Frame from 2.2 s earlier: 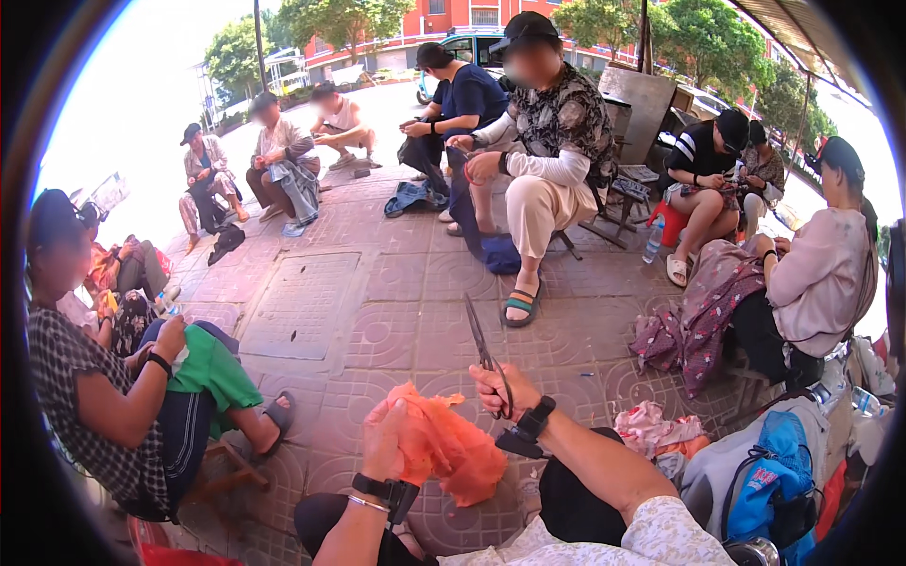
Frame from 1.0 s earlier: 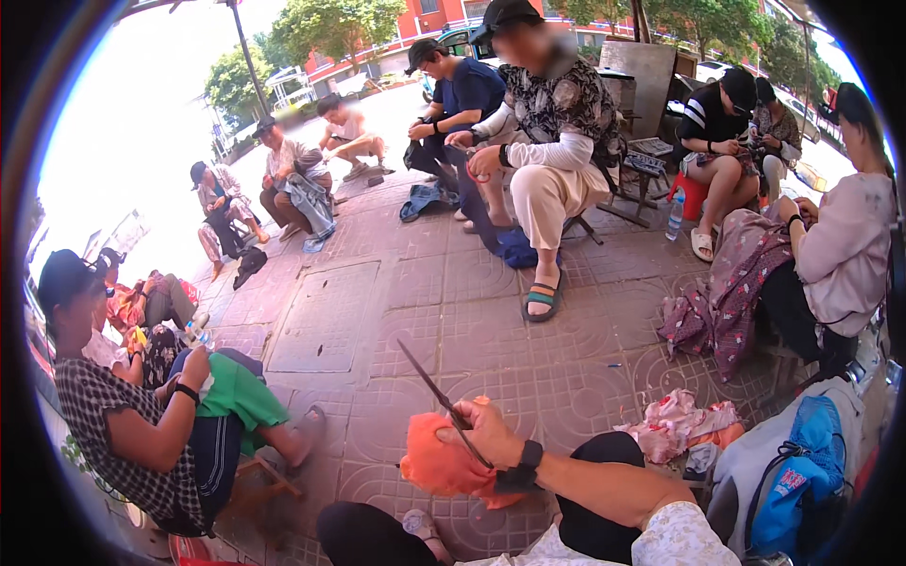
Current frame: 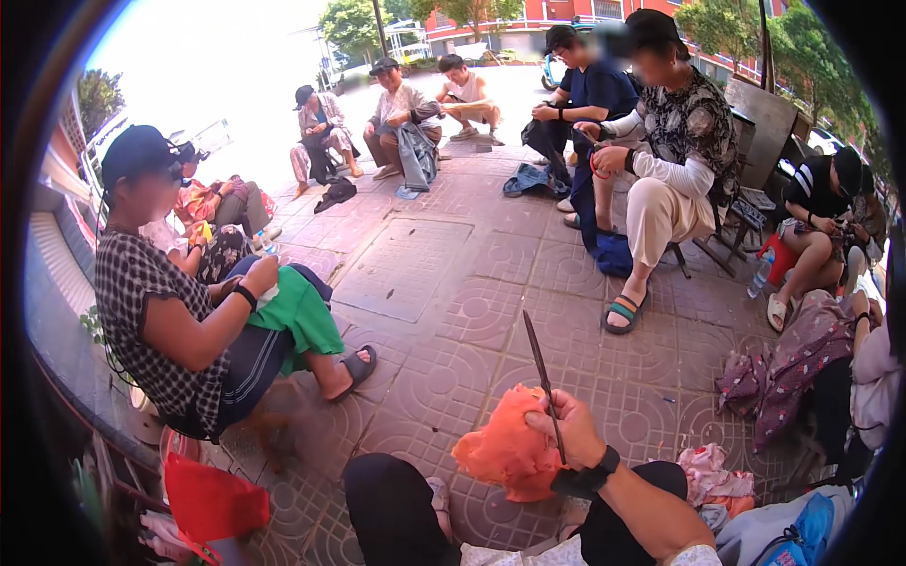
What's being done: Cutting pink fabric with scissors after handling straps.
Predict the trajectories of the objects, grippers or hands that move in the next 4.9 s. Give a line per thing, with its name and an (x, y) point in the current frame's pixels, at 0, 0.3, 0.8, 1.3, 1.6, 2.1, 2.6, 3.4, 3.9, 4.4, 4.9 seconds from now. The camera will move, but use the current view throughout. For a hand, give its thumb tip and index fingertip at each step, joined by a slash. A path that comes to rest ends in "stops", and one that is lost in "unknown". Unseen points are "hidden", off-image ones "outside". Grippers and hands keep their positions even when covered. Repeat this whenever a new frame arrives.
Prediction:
salmon-pink fabric piece: (507, 447) (506, 446) (508, 443) (510, 443) (511, 443) (523, 438) (533, 433) (524, 419) (495, 424) (485, 414) (483, 419)
large dark metal scissors: (546, 388) (549, 389) (552, 389) (552, 388) (548, 385) (553, 377) (571, 370) (593, 352) (550, 377) (554, 385) (603, 329)
left hand: outside outside outside outside outside (477, 457)/(493, 452) (508, 410)/(506, 393) (469, 379)/(481, 370) (449, 372)/(468, 362) (419, 353)/(438, 340) (384, 363)/(397, 355)
right hand: (528, 416)/(530, 403) (531, 417)/(539, 412) (533, 416)/(539, 409) (532, 416)/(534, 402) (531, 413)/(533, 399) (533, 403)/(540, 398) (551, 387)/(558, 383) (569, 379)/(578, 373) (536, 408)/(542, 396) (542, 421)/(547, 402) (583, 362)/(591, 354)

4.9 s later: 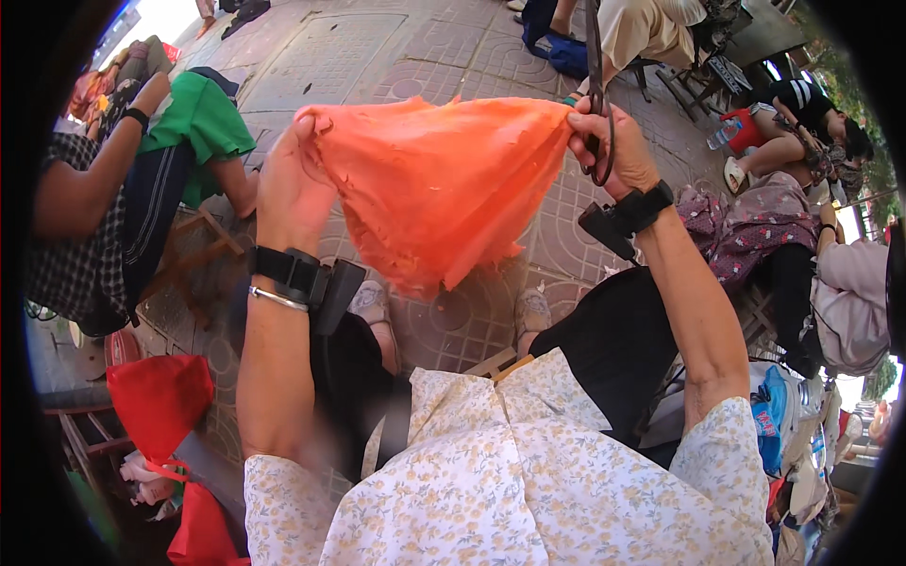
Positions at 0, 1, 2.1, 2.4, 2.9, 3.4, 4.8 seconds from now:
salmon-pink fabric piece: (439, 181) (516, 166) (495, 199) (467, 209) (469, 202) (479, 204) (453, 213)
large dark metal scissors: (596, 88) (651, 53) (641, 112) (601, 139) (555, 142) (553, 136) (528, 187)
left hand: (303, 119)/(321, 105) (448, 193)/(431, 176) (432, 141)/(437, 148) (426, 134)/(438, 135) (424, 124)/(437, 125) (443, 129)/(464, 126) (408, 131)/(415, 133)
right hand: (568, 121)/(576, 115) (627, 39)/(618, 41) (622, 113)/(626, 116) (586, 152)/(581, 160) (524, 186)/(535, 176) (521, 172)/(532, 164) (549, 183)/(517, 222)

